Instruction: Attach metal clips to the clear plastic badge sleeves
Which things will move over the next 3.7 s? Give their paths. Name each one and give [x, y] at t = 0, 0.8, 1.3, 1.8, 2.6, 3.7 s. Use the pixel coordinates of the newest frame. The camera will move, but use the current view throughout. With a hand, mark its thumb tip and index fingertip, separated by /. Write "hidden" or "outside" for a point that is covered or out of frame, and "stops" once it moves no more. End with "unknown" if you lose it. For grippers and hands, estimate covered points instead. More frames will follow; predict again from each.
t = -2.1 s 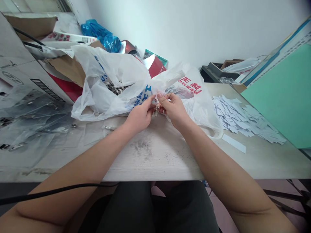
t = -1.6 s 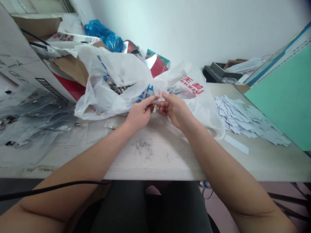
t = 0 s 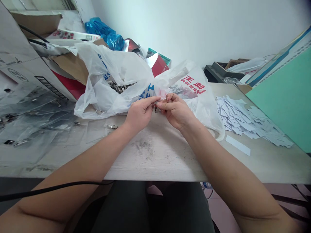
clear plastic badge sleeve: [159, 98] [159, 98] [157, 98] [153, 101] stops
metal badge clip: [156, 108] [156, 107] [157, 104] stops
left hand: [152, 105]/[161, 100] [152, 104]/[162, 100] [153, 104]/[157, 93] [156, 106]/[156, 99] [155, 105]/[162, 96] [155, 105]/[161, 97]
right hand: [156, 105]/[170, 101] [155, 105]/[167, 100] [155, 101]/[166, 99] stops

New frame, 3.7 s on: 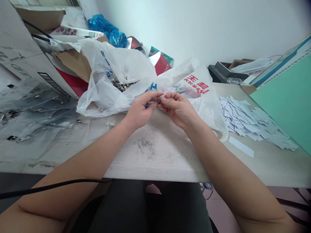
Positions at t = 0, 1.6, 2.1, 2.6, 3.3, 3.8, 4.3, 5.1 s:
clear plastic badge sleeve: hidden hidden hidden [185, 81] [169, 96] [167, 97] [169, 95] [160, 107]
right hand: [160, 97]/[167, 98] [182, 100]/[189, 96] [188, 96]/[192, 90] [200, 83]/[199, 82] [174, 103]/[172, 102] [171, 104]/[169, 103] [175, 97]/[173, 97] [160, 106]/[166, 107]

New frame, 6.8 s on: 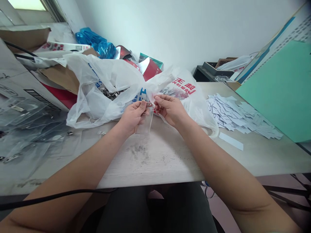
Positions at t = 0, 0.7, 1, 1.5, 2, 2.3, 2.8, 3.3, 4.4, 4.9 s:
clear plastic badge sleeve: [145, 119] [144, 106] [147, 104] [149, 102] [153, 102] stops
metal badge clip: [150, 104] [154, 118] [157, 113] [158, 112] [160, 111] [160, 111] [162, 111] [162, 109] [159, 111] [159, 111]
left hand: [151, 97]/[148, 109] [140, 94]/[141, 103] [154, 108]/[152, 101] [152, 103]/[149, 97] [153, 104]/[152, 97] [151, 109]/[151, 94] [148, 113]/[154, 97] [148, 113]/[153, 96] [144, 109]/[156, 105] [144, 110]/[156, 106]
right hand: [152, 97]/[155, 99] [146, 106]/[149, 106] [148, 99]/[152, 102] [147, 101]/[153, 105] [151, 102]/[154, 104] [148, 100]/[154, 103] [149, 103]/[158, 105] [151, 90]/[157, 102] [150, 102]/[162, 102] [149, 102]/[161, 101]

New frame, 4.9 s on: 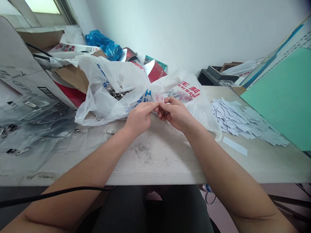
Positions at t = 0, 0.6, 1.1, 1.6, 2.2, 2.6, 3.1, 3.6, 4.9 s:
clear plastic badge sleeve: [158, 102] [156, 102] [143, 103] hidden hidden hidden hidden hidden hidden
metal badge clip: [164, 112] [161, 108] [151, 101] hidden hidden hidden hidden hidden hidden
clear plastic badge sleeve: hidden hidden hidden hidden [179, 95] [181, 94] [187, 91] [162, 113] [146, 123]
left hand: [148, 111]/[161, 107] [147, 111]/[161, 106] [138, 104]/[140, 103] [61, 103]/[48, 98] [127, 101]/[127, 103] [122, 99]/[117, 98] [120, 101]/[115, 99] [115, 99]/[114, 99] [109, 78]/[114, 82]
right hand: [155, 103]/[166, 103] [154, 106]/[165, 104] [169, 87]/[174, 95] [173, 103]/[177, 97] [185, 98]/[187, 92] unknown

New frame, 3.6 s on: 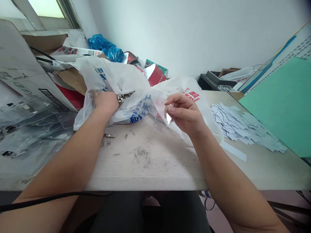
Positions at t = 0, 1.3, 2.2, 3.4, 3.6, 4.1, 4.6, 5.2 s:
clear plastic badge sleeve: [163, 118] [146, 127] [141, 138] [145, 124] [142, 126] [152, 131] [149, 111] [148, 109]
metal badge clip: hidden [112, 86] [146, 111] [142, 105] [136, 105] [150, 112] [146, 107] [148, 111]
left hand: [116, 102]/[114, 102] [111, 81]/[116, 85] [154, 109]/[151, 110] [144, 102]/[143, 107] [138, 96]/[137, 107] [156, 109]/[151, 114] [148, 103]/[143, 104] [148, 105]/[145, 104]
right hand: [166, 110]/[166, 106] [149, 122]/[147, 118] [146, 118]/[146, 104] [156, 106]/[155, 104] [147, 114]/[151, 115] [149, 110]/[160, 112] [154, 107]/[159, 109] [150, 115]/[154, 114]

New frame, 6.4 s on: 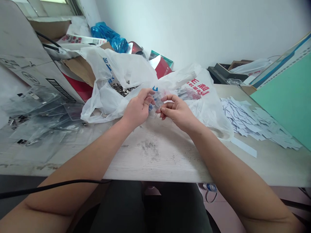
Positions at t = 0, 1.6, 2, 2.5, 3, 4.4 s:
clear plastic badge sleeve: hidden hidden hidden [178, 95] [186, 89] [155, 107]
metal badge clip: hidden hidden hidden hidden [113, 80] [149, 89]
left hand: [151, 98]/[154, 96] [62, 95]/[62, 89] [128, 98]/[128, 95] [128, 96]/[126, 96] [119, 79]/[120, 82] [156, 86]/[148, 94]
right hand: [158, 111]/[162, 102] [180, 99]/[178, 95] [178, 99]/[174, 98] [181, 93]/[176, 96] [205, 85]/[197, 81] [162, 102]/[159, 106]

